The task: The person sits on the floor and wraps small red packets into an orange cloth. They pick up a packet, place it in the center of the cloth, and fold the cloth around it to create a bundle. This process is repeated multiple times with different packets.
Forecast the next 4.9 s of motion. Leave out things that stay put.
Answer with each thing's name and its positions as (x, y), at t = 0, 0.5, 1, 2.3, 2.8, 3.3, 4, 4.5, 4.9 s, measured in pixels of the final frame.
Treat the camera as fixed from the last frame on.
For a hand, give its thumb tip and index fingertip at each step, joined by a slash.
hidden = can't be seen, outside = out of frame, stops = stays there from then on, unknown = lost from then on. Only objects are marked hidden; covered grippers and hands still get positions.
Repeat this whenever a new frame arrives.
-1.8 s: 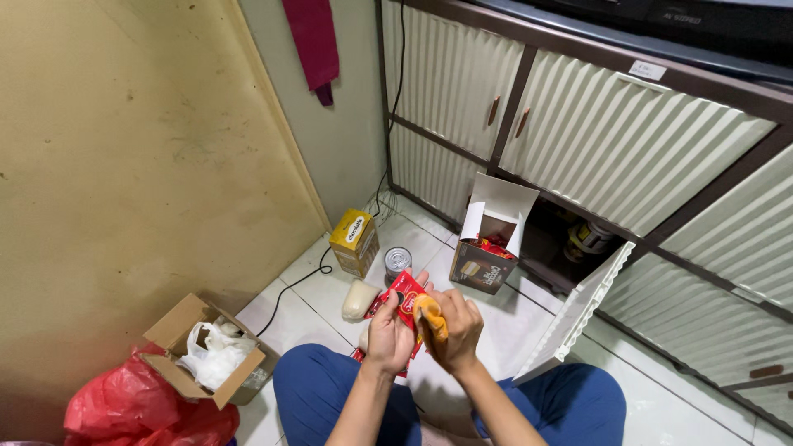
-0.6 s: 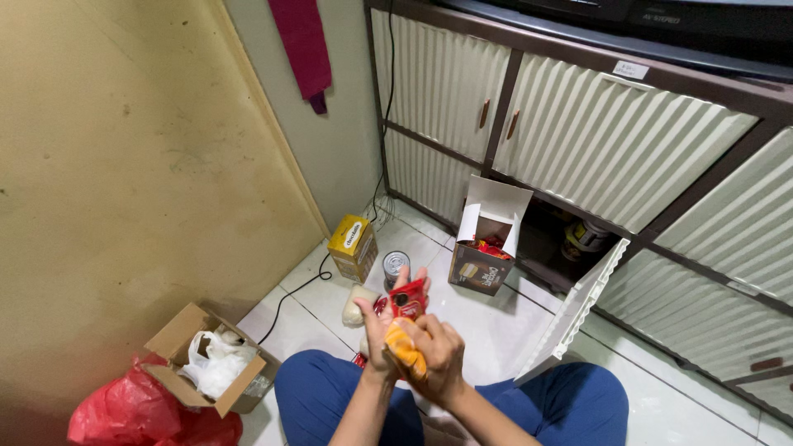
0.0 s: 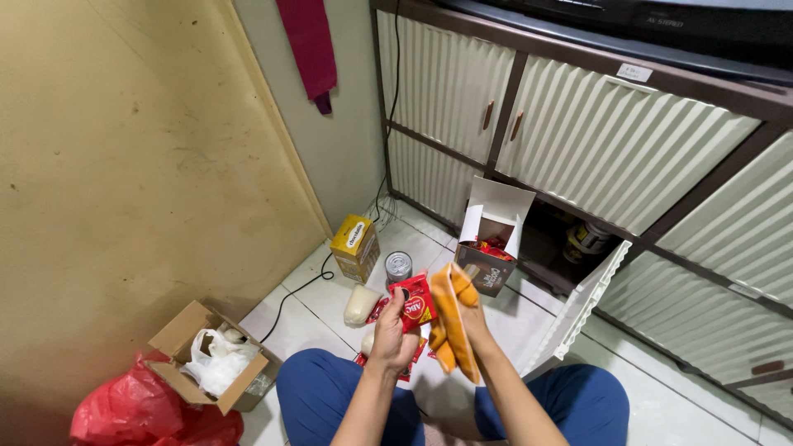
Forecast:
orange cloth: (451, 320) (423, 333) (437, 324) (461, 341) (472, 303) (451, 291) (446, 317) (449, 332) (450, 308)
red sauce packet: (414, 301) (417, 293) (421, 292) (424, 300) (488, 255) (490, 247) stops
red sauce packet: (378, 308) (378, 308) (378, 308) (378, 308) (378, 308) (378, 308) (377, 314) (376, 318) (396, 299)
left hand: (397, 289)/(422, 276) (380, 284)/(417, 270) (360, 292)/(424, 273) (424, 300)/(425, 279) (397, 301)/(394, 293) (380, 315)/(381, 302) (380, 317)/(380, 311) (383, 330)/(374, 319) (401, 295)/(399, 287)
right hand: (439, 283)/(435, 281) (405, 332)/(417, 307) (418, 325)/(432, 300) (445, 316)/(439, 297) (469, 284)/(477, 261) (449, 272)/(458, 246) (442, 302)/(444, 279) (445, 310)/(446, 294) (446, 289)/(447, 277)

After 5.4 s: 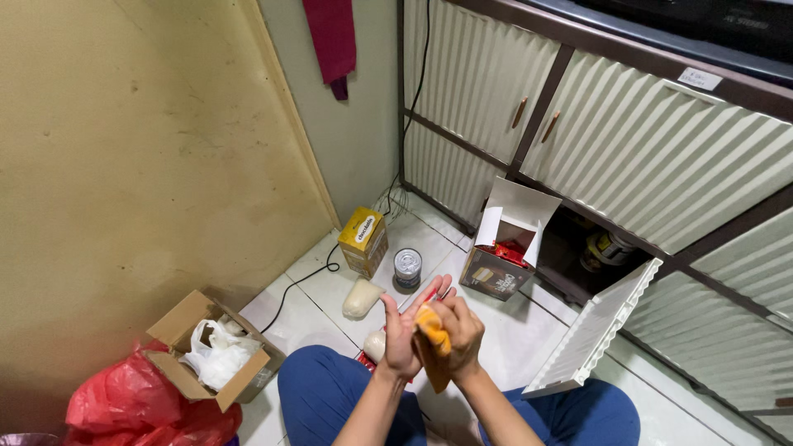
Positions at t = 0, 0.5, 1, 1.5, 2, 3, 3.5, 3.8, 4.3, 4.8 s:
orange cloth: (432, 337) (428, 344) (421, 353) (420, 361) (415, 332) (437, 355) (431, 356) (412, 361) (408, 355) (470, 370)
red sauce packet: (432, 295) (433, 300) (433, 311) (420, 308) (426, 298) (394, 295) (407, 318) (430, 319) (419, 315) (416, 329)
left hand: (379, 295)/(441, 279) (376, 303)/(433, 276) (366, 306)/(430, 276) (356, 308)/(410, 274) (376, 318)/(429, 293) (380, 293)/(389, 273) (384, 289)/(413, 267) (411, 308)/(450, 287) (402, 301)/(443, 289) (405, 302)/(437, 293)
right hand: (416, 326)/(431, 305) (421, 335)/(428, 312) (414, 341)/(416, 321) (415, 350)/(421, 326) (414, 330)/(423, 303) (437, 344)/(435, 322) (419, 357)/(426, 332) (404, 357)/(412, 332) (400, 351)/(411, 329) (451, 342)/(443, 319)

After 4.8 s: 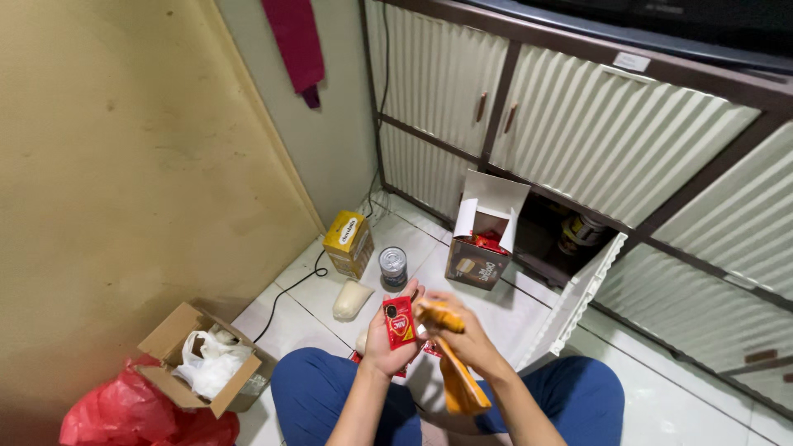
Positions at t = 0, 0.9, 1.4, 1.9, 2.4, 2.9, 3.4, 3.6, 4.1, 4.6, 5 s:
orange cloth: (452, 353) (468, 282) (449, 322) (426, 317) (411, 318) (416, 317) (405, 317) (399, 336) (402, 336) (446, 308) (421, 323)
red sauce packet: (399, 321) (485, 239) stops
red sauce packet: (408, 341) (408, 341) (408, 331) (409, 305) (419, 284) (400, 292) (408, 283) (407, 288) (403, 291) (419, 313) (400, 304)
left hand: (388, 297)/(418, 286) (398, 324)/(385, 312) (406, 330)/(394, 330) (402, 301)/(408, 297) (369, 300)/(421, 284) (350, 300)/(404, 272) (358, 305)/(408, 280) (352, 303)/(404, 277) (364, 305)/(402, 279) (410, 300)/(411, 285) (373, 290)/(418, 277)
right hand: (432, 328)/(423, 307) (465, 259)/(473, 242) (443, 298)/(445, 287) (427, 302)/(428, 284) (410, 310)/(416, 288) (416, 312)/(421, 289) (399, 309)/(406, 286) (390, 325)/(395, 305) (394, 324)/(403, 300) (449, 273)/(446, 263) (414, 315)/(419, 293)

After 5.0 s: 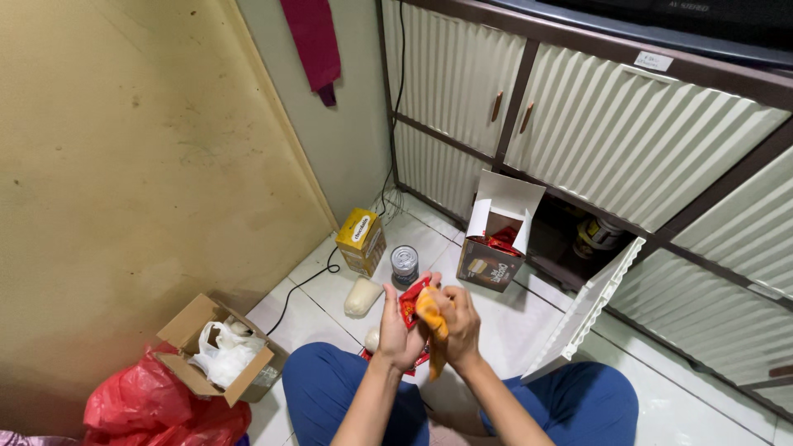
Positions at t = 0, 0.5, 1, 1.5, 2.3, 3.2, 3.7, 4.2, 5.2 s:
orange cloth: (432, 321) (422, 320) (424, 315) (468, 355) (478, 287) (408, 336) (402, 332) (411, 310) (407, 319)
red sauce packet: (413, 301) (413, 313) (414, 324) (427, 298) (491, 236) stops
red sauce packet: (410, 356) (410, 356) (410, 356) (410, 356) (410, 356) (412, 286) (406, 281) (410, 275) (422, 275)
left hand: (385, 285)/(430, 275) (410, 291)/(437, 277) (410, 298)/(436, 284) (424, 290)/(442, 276) (420, 346)/(405, 326) (363, 284)/(413, 267) (351, 298)/(407, 272) (362, 305)/(419, 280) (368, 303)/(423, 286)
right hand: (425, 313)/(431, 291) (414, 305)/(421, 283) (421, 302)/(428, 285) (457, 317)/(450, 302) (475, 262)/(490, 244) (408, 326)/(411, 307) (396, 320)/(401, 297) (407, 305)/(417, 280) (403, 309)/(406, 288)

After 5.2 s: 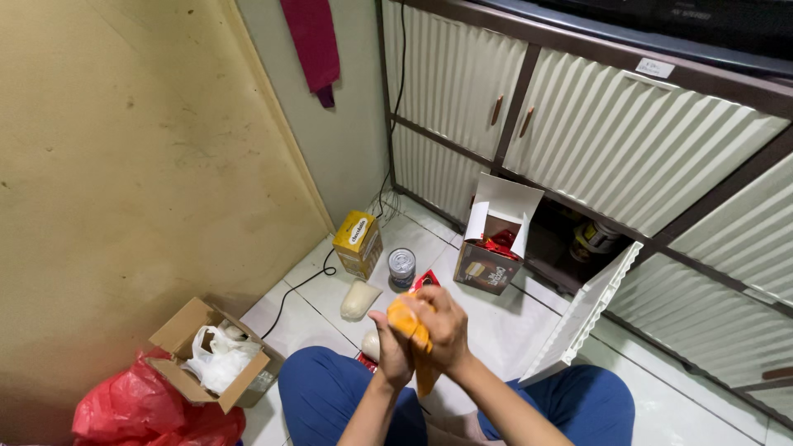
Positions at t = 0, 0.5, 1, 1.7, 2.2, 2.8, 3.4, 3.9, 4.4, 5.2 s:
orange cloth: (410, 328) (413, 338) (454, 329) (410, 358) (411, 339) (437, 312) (470, 348) (489, 285) (477, 308) (398, 319)
red sauce packet: (425, 284) (408, 284) (430, 299) (409, 307) (417, 310) (432, 343) (442, 286) (500, 230) (495, 240) (495, 240)
red sauce packet: (423, 345) (423, 345) (423, 345) (423, 345) (423, 345) (423, 345) (423, 345) (423, 345) (414, 329) (433, 283)
left hand: (370, 311)/(425, 293) (353, 302)/(414, 282) (418, 297)/(426, 287) (357, 285)/(420, 271) (375, 297)/(436, 282) (431, 318)/(438, 289) (423, 296)/(420, 266) (424, 343)/(409, 322) (419, 326)/(415, 328) (373, 303)/(424, 280)
right hand: (405, 318)/(410, 297) (408, 329)/(411, 306) (458, 288)/(452, 277) (404, 360)/(404, 332) (405, 332)/(405, 310) (436, 307)/(439, 285) (460, 309)/(456, 295) (490, 255)/(503, 236) (475, 280)/(477, 273) (397, 314)/(400, 292)

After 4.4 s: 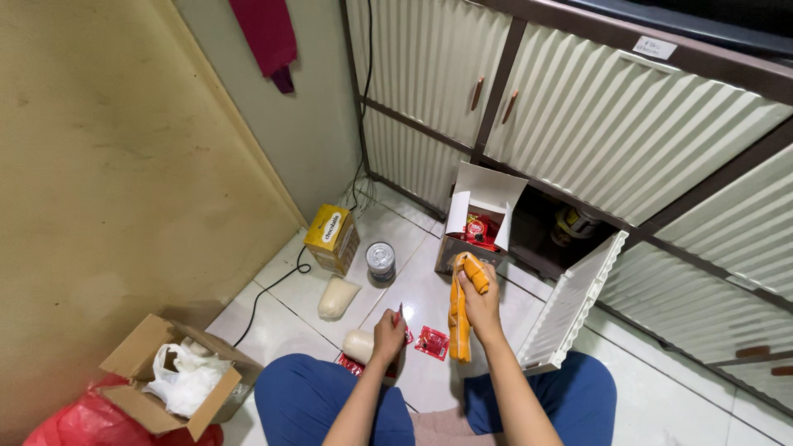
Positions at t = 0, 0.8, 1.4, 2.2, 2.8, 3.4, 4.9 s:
orange cloth: (465, 301) (382, 330) (412, 303) (453, 359) (392, 354) (404, 365) (443, 297)
red sauce packet: (400, 321) (417, 291) (402, 337) (370, 346) (400, 305) (387, 312) (410, 325)
left hand: (405, 316)/(401, 319) (353, 311)/(407, 278) (341, 317)/(411, 282) (320, 299)/(374, 266) (337, 299)/(401, 272) (310, 314)/(379, 272) (393, 307)/(406, 288)
right hand: (462, 272)/(464, 263) (379, 324)/(381, 301) (403, 290)/(411, 270) (412, 324)/(401, 308) (388, 343)/(393, 320) (402, 361)/(396, 335) (438, 279)/(438, 262)

